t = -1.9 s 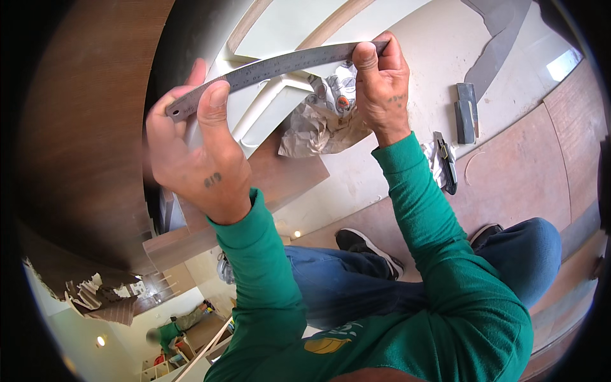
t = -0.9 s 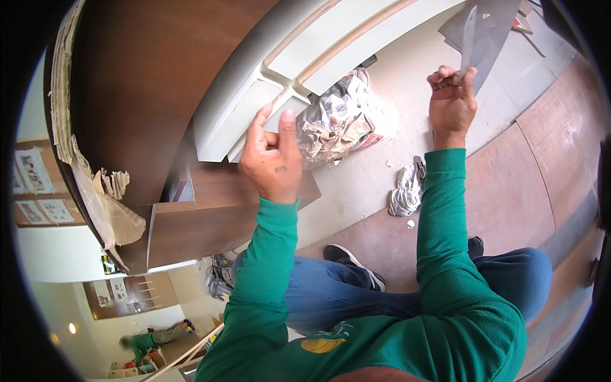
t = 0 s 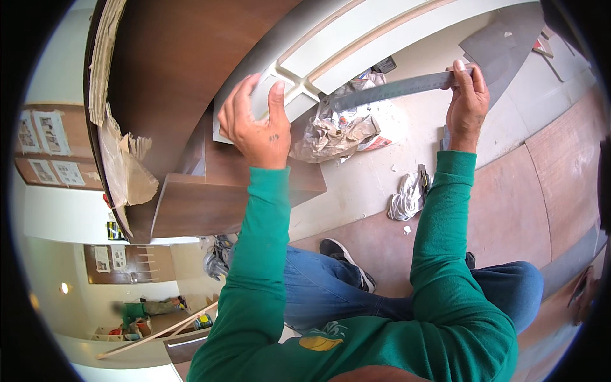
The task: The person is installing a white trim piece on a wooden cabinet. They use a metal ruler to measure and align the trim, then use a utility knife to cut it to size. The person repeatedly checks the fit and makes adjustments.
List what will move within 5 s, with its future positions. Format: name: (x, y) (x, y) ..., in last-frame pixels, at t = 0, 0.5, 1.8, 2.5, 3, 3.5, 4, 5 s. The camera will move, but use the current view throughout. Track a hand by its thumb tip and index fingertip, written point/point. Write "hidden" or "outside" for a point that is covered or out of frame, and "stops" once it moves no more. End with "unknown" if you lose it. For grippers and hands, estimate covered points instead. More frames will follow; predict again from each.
metal ruler: (396, 89) (345, 69) (293, 80) (296, 73) (293, 73) (290, 74) (352, 86) (465, 81)
left hand: (281, 82)/(259, 80) (299, 91)/(266, 77) (298, 116)/(272, 102) (298, 97)/(252, 74) (296, 98)/(251, 76) (295, 99)/(251, 77) (286, 96)/(255, 76) (293, 103)/(280, 101)
right hand: (459, 61)/(452, 67) (361, 23)/(369, 26) (292, 59)/(312, 29) (296, 58)/(310, 32) (292, 55)/(309, 44) (278, 58)/(300, 45) (358, 52)/(370, 42) (479, 8)/(472, 12)

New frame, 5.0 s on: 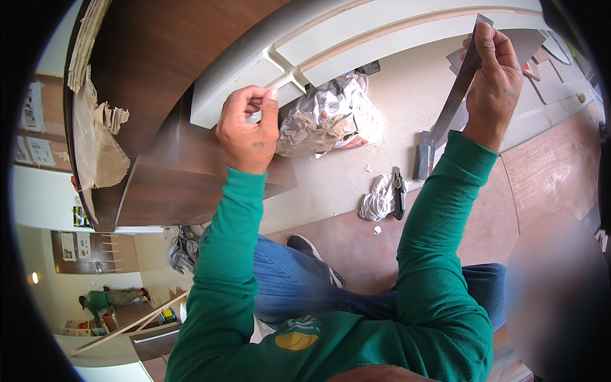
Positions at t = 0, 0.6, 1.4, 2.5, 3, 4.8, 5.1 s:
metal ruler: (458, 91) (457, 131) (434, 189) (381, 135) (288, 136) (270, 99) (249, 108)
left hand: (280, 92)/(267, 87) (288, 84)/(287, 73) (249, 117)/(243, 108) (281, 160)/(280, 139) (275, 160)/(275, 157) (254, 123)/(252, 132) (251, 119)/(242, 119)
right hand: (486, 27)/(476, 29) (458, 79)/(457, 93) (439, 145)/(438, 155) (429, 89)/(427, 87) (301, 110)/(317, 106) (271, 165)/(257, 162) (269, 106)/(238, 99)

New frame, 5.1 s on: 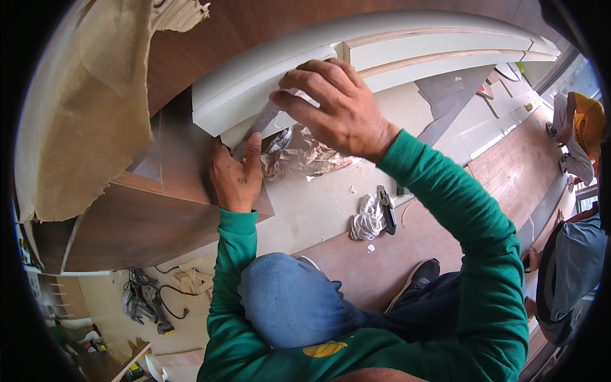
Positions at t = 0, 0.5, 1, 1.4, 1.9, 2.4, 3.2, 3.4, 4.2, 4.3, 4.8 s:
metal ruler: (265, 117) (269, 111) (274, 106) (276, 108) (268, 113) (276, 110) (271, 109) (272, 110) (274, 102) (279, 101) (280, 98)
left hand: (260, 132)/(237, 133) (264, 134)/(243, 119) (264, 128)/(247, 123) (262, 134)/(245, 128) (233, 155)/(234, 139) (242, 140)/(259, 114) (210, 137)/(249, 99) (208, 147)/(251, 106) (202, 158)/(225, 120) (199, 161)/(234, 113) (210, 159)/(237, 111)
right hand: (304, 115)/(273, 99) (305, 85)/(295, 79) (305, 82)/(301, 77) (306, 90)/(306, 89) (308, 83)/(300, 77) (315, 82)/(309, 80) (308, 82)/(308, 72) (311, 87)/(302, 78) (321, 71)/(303, 58) (322, 70)/(307, 60) (320, 75)/(310, 63)

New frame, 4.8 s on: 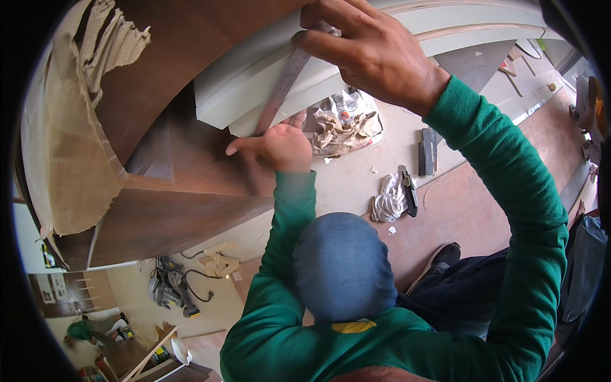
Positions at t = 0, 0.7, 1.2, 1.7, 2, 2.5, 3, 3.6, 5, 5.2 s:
metal ruler: (284, 84) (285, 80) (291, 84) (294, 81) (301, 87) (313, 70) (289, 81) (301, 78) (304, 74) (299, 75)
left hand: (220, 150)/(246, 99) (233, 147)/(232, 102) (229, 146)/(235, 102) (236, 142)/(237, 104) (236, 145)/(236, 106) (256, 126)/(267, 86) (227, 144)/(245, 99) (242, 132)/(245, 93) (273, 120)/(287, 112) (270, 122)/(288, 115)
right hand: (320, 58)/(308, 47) (321, 46)/(306, 33) (339, 48)/(324, 40) (332, 44)/(325, 33) (340, 54)/(330, 43) (336, 31)/(339, 8) (319, 37)/(324, 28) (336, 33)/(340, 19) (328, 32)/(325, 13) (323, 36)/(320, 18)

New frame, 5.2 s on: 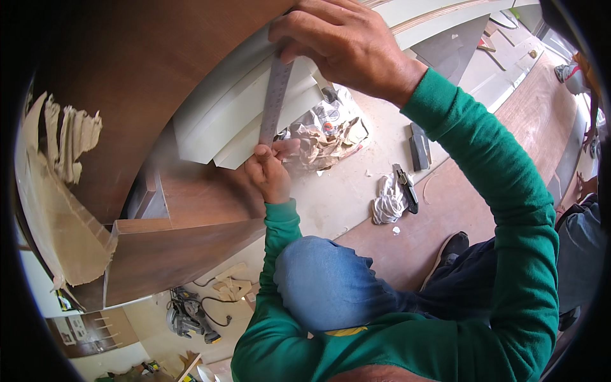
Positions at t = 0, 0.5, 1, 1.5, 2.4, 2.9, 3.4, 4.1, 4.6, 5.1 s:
metal ruler: (275, 95) (280, 95) (289, 98) (289, 88) (296, 85) (295, 87) (296, 88) (303, 89) (308, 101) (328, 173)
left hand: (257, 145)/(275, 134) (260, 141)/(270, 130) (260, 145)/(266, 136) (260, 138)/(278, 128) (266, 131)/(276, 122) (268, 134)/(276, 122) (268, 135)/(272, 129) (268, 138)/(278, 135) (283, 148)/(288, 143) (270, 212)/(251, 227)
right hand: (288, 54)/(281, 37) (300, 52)/(296, 46) (322, 52)/(314, 49) (313, 43)/(310, 35) (323, 40)/(317, 27) (335, 49)/(321, 36) (323, 41)/(325, 29) (333, 45)/(330, 34) (337, 63)/(333, 53) (375, 119)/(375, 128)

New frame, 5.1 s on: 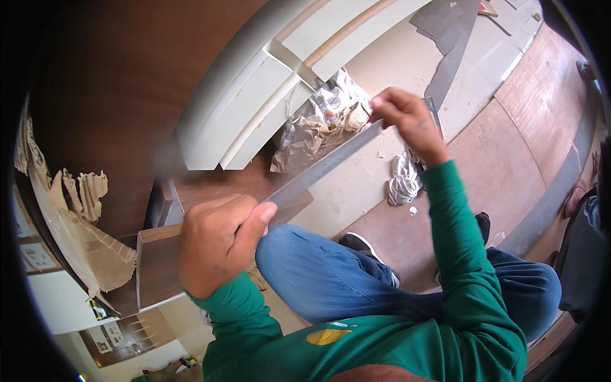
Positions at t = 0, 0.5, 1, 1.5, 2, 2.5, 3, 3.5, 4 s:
metal ruler: (325, 165) (443, 170) (455, 188) (460, 193) (472, 207) (476, 214) (459, 218) (467, 220) (450, 210)
left hand: (268, 210)/(255, 225) (399, 213)/(375, 217) (407, 226)/(388, 222) (407, 235)/(387, 227) (420, 242)/(401, 234) (423, 255)/(401, 250) (417, 261)/(388, 253) (421, 256)/(397, 253) (406, 254)/(383, 249)
right hand: (370, 102)/(373, 112) (285, 111)/(294, 110) (301, 110)/(307, 107) (288, 176)/(290, 169) (370, 86)/(367, 75) (252, 139)/(283, 128) (256, 124)/(287, 118) (262, 130)/(275, 120) (256, 125)/(264, 125)

